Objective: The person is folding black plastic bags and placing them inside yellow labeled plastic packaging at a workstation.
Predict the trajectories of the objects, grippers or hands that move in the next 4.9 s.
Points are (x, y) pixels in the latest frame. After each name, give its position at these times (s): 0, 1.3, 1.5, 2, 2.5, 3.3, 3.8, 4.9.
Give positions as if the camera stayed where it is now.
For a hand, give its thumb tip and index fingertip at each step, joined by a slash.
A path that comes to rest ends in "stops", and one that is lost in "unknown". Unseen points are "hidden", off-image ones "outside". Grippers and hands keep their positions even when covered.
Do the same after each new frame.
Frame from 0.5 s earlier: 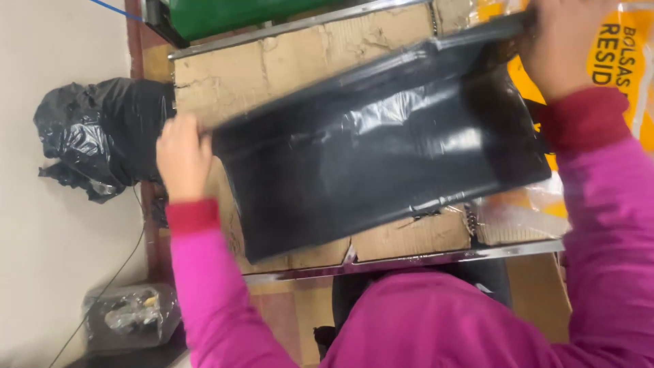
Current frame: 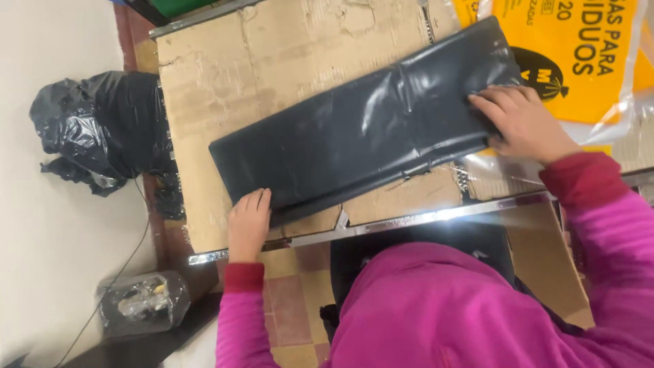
folded black plastic bags: (368, 128) (376, 156) (388, 166) (419, 116) (446, 135) (441, 180) (425, 140) (474, 197)
yellow labeled plastic package: (562, 56) (562, 56) (562, 56) (562, 56) (562, 56) outside (510, 56) (392, 38)
left hand: (265, 211)/(266, 192) (334, 243)/(329, 240) (347, 161)/(346, 173) (342, 125)/(332, 133) (448, 65)/(438, 56) (533, 36)/(533, 32) (437, 165)/(444, 137) (395, 114)/(389, 116)
right hand: (493, 137)/(479, 97) (359, 229)/(343, 203) (379, 217)/(369, 205) (423, 197)/(420, 196) (492, 94)/(509, 57) (481, 173)/(479, 169) (496, 132)/(492, 119) (547, 217)/(541, 207)

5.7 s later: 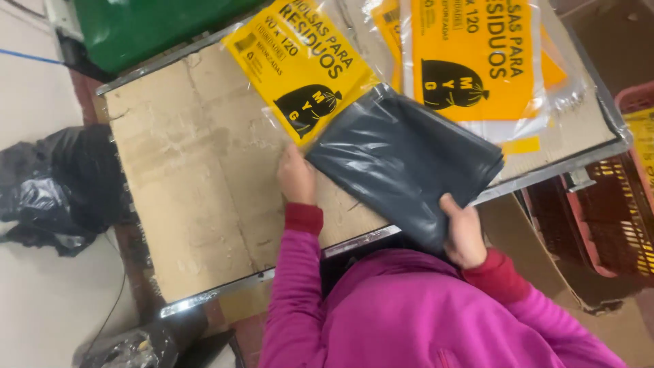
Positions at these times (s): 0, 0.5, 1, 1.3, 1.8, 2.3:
folded black plastic bags: (404, 164) (365, 193) (383, 221) (399, 242) (472, 286) outside
yellow labeled plastic package: (301, 70) (305, 70) (345, 126) (377, 160) (487, 284) outside
left hand: (300, 155)/(295, 150) (278, 158)/(272, 145) (321, 223)/(321, 196) (346, 258)/(356, 235) (397, 341)/(406, 336) (295, 71)/(297, 73)
right hand: (453, 195)/(447, 182) (384, 116)/(381, 115) (426, 170)/(428, 177) (456, 216)/(453, 222) (509, 318)/(503, 301) outside

